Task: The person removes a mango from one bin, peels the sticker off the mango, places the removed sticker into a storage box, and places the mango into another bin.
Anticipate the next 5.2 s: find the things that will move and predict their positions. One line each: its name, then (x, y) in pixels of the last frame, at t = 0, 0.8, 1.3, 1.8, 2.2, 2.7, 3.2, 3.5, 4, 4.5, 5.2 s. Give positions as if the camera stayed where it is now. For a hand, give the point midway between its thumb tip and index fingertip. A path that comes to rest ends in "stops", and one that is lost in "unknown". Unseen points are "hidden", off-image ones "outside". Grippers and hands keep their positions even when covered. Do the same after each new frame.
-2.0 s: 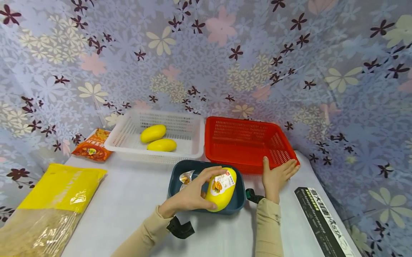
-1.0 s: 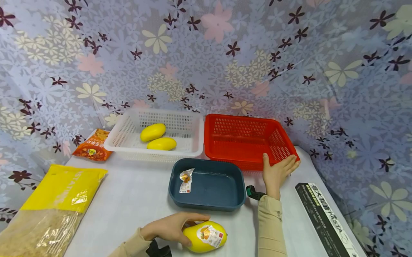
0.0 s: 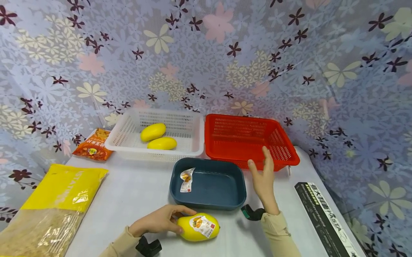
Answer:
white printed sticker: (203, 226) (202, 230) (204, 231) (206, 232) (205, 233) (203, 229) (203, 229) (204, 230) (205, 230) (207, 231) (211, 232)
left hand: (195, 222) (193, 223) (203, 221) (213, 221) (210, 221) (201, 212) (201, 208) (205, 213) (206, 207) (206, 215) (214, 230)
right hand: (260, 153) (206, 219) (203, 225) (204, 225) (203, 226) (203, 225) stops

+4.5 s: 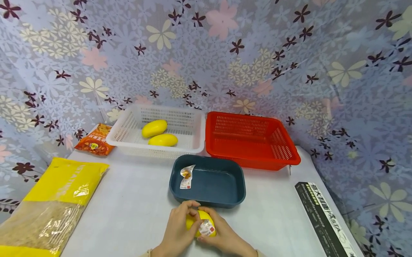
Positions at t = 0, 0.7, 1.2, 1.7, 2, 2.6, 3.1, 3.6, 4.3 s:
yellow mango: (200, 223) (196, 219) (197, 224) (196, 225) (197, 225) (197, 225) (197, 225) (199, 220) (188, 175)
white printed sticker: (206, 228) (210, 229) (199, 197) (202, 193) stops
left hand: (205, 213) (213, 227) (208, 185) (211, 181) (212, 182) (216, 179) (181, 146) (151, 139) (145, 140)
right hand: (203, 220) (203, 220) (202, 220) (201, 221) (202, 221) (202, 221) (202, 221) (203, 217) (193, 176)

